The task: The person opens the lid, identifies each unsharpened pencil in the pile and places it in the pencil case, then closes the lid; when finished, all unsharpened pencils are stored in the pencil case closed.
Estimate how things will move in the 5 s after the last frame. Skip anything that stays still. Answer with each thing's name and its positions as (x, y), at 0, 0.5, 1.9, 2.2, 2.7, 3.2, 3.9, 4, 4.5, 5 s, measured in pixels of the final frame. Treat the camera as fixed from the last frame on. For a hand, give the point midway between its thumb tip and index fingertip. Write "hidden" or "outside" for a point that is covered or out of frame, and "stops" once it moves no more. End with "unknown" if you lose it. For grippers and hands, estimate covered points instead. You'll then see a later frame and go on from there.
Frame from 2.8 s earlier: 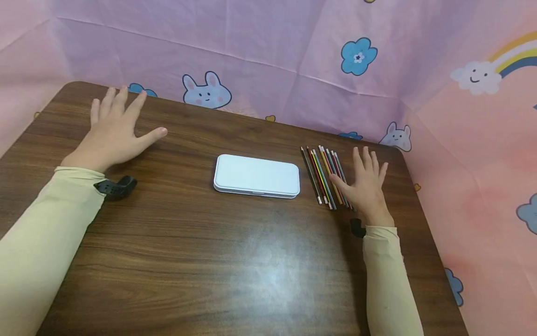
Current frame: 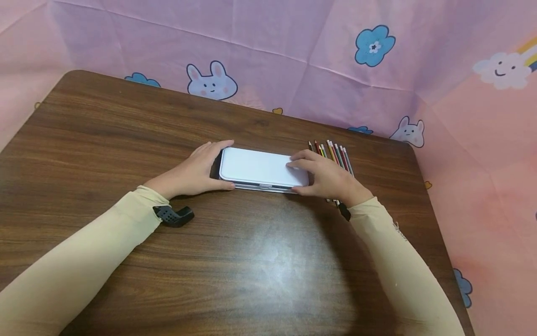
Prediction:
white hinged pencil case: (263, 170) (264, 169) (265, 158) stops
green striped pencil: (354, 176) (354, 176) (354, 176) (354, 176) (354, 176) (354, 176) (355, 178) (356, 178) (358, 178) (362, 168)
right hand: (281, 178) (284, 173) (299, 130) (295, 134) (307, 138) (352, 176) (348, 182) (349, 183) (351, 183) (356, 176)

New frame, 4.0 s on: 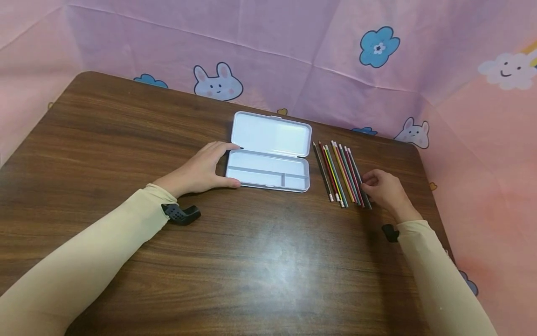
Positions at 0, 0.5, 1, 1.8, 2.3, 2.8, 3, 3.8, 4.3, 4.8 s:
green striped pencil: (360, 178) (362, 178) (366, 168) (270, 163) (266, 166) stops
right hand: (353, 183) (355, 183) (361, 176) (273, 166) (266, 166) (264, 167) (265, 167) (352, 171) (350, 179) (348, 180)

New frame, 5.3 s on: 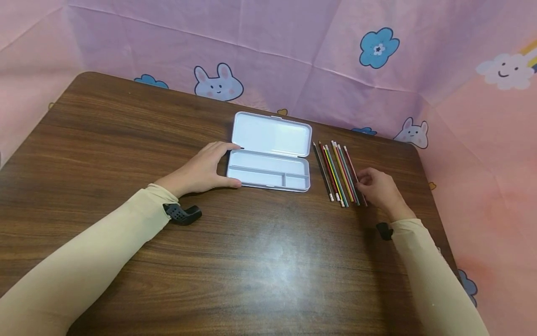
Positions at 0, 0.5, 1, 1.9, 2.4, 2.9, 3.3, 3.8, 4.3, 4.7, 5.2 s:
red striped pencil: (356, 175) (358, 177) (361, 169) (291, 154) (272, 163) (269, 166) stops
right hand: (348, 181) (351, 182) (355, 178) (295, 162) (274, 165) (269, 166) (267, 167) (267, 167) (284, 158) (346, 163) (345, 180)

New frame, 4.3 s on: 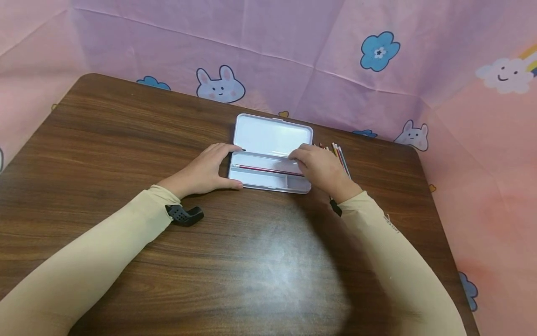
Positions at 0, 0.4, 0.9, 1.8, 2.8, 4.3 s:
dark green striped pencil: (350, 176) (350, 176) (350, 176) (352, 178) (355, 179) (280, 160)
right hand: (285, 160) (347, 165) (346, 181) (345, 183) (351, 185) (281, 165)

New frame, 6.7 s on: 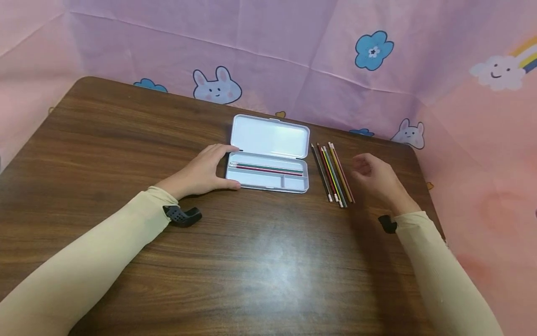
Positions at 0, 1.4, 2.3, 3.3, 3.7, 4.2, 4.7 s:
red striped pencil: (343, 173) (343, 172) (348, 176) (312, 147) (275, 158) (267, 163) (268, 164)
right hand: (343, 167) (337, 181) (343, 185) (316, 162) (280, 163) (271, 163) (270, 166)

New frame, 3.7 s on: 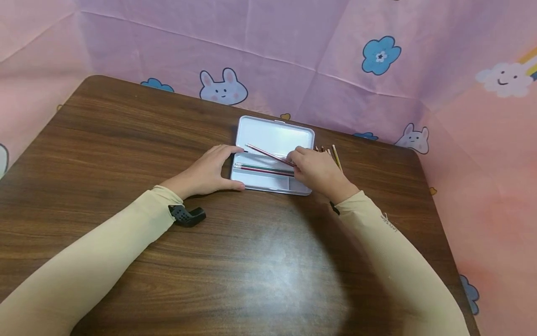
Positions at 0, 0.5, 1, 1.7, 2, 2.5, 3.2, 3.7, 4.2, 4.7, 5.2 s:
yellow striped pencil: (343, 175) (343, 175) (343, 175) (343, 175) (343, 175) (345, 176) (345, 175) (345, 177) (345, 165) (295, 154) (274, 159)
right hand: (284, 165) (275, 164) (274, 167) (337, 171) (338, 175) (337, 178) (338, 179) (339, 183) (339, 173) (298, 162) (279, 163)

